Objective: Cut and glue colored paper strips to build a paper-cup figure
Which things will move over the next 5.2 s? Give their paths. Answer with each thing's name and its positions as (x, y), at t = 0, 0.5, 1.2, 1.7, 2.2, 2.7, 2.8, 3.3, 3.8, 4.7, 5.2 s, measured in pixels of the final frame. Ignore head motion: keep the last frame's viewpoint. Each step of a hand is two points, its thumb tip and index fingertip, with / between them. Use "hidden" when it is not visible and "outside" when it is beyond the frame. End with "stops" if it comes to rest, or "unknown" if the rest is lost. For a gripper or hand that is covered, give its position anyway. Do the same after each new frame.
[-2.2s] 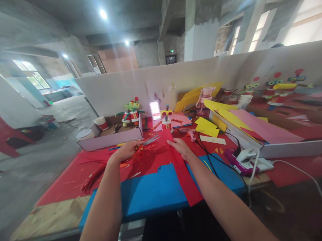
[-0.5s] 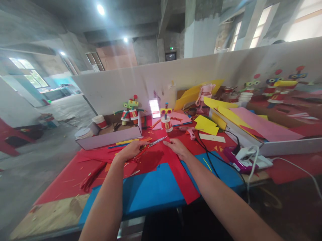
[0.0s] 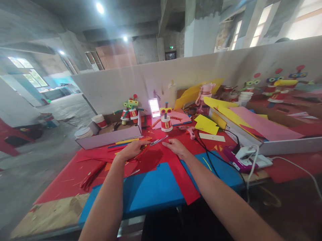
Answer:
metal scissors: (151, 143) (151, 142) (152, 141) (154, 141) (154, 140) (152, 138) (151, 137) (147, 134) (145, 133) (142, 128) (147, 130)
long red paper strip: (180, 171) (180, 170) (182, 171) (179, 170) (180, 173) (174, 169) (174, 171) (176, 173) (172, 169) hidden hidden
right hand: (160, 143)/(164, 147) (165, 140)/(169, 145) (166, 154)/(161, 149) (161, 159)/(161, 149) (168, 148)/(163, 148) (172, 151)/(177, 141) (173, 151)/(177, 142) (182, 151)/(177, 149) (180, 149)/(179, 146) (154, 142)/(153, 141) (157, 152)/(157, 148)

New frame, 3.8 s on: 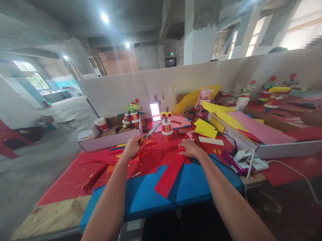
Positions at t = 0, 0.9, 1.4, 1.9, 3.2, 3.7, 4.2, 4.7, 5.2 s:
metal scissors: (146, 136) (143, 131) (149, 133) (150, 134) (159, 140) stops
small red paper piece: hidden hidden hidden (156, 149) (173, 130) (171, 130) stops
left hand: (144, 142)/(147, 135) (142, 140)/(143, 131) (146, 142)/(147, 134) (147, 143)/(149, 134) (155, 147)/(158, 140) (152, 148)/(157, 140) stops
right hand: (180, 152)/(180, 149) (155, 145)/(154, 143) (157, 155)/(157, 151) (159, 155)/(155, 153) (173, 132)/(174, 132) (172, 132)/(172, 132) stops

